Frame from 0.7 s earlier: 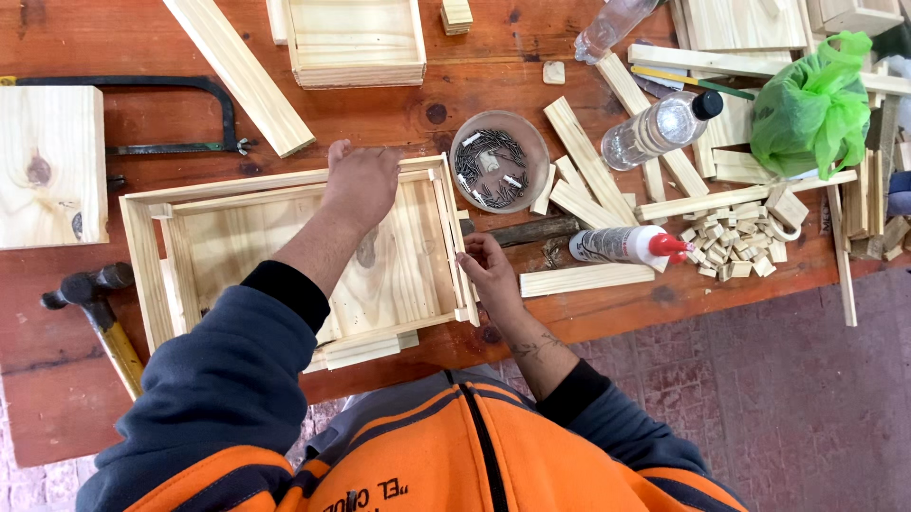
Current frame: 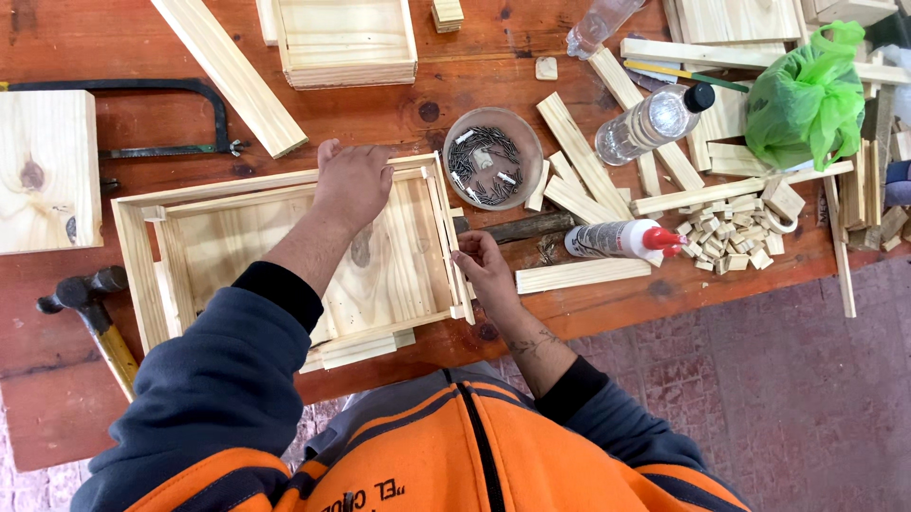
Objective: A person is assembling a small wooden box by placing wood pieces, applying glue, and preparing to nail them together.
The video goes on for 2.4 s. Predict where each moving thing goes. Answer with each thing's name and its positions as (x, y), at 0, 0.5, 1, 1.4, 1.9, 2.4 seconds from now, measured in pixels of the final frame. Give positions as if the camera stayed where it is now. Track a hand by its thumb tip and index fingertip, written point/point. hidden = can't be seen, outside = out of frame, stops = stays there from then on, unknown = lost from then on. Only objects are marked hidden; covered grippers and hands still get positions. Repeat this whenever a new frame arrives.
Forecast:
right hand: (457, 253)/(462, 238) (463, 252)/(458, 242) (445, 264)/(455, 242) (449, 262)/(456, 241) (445, 266)/(455, 243) (443, 267)/(457, 230)

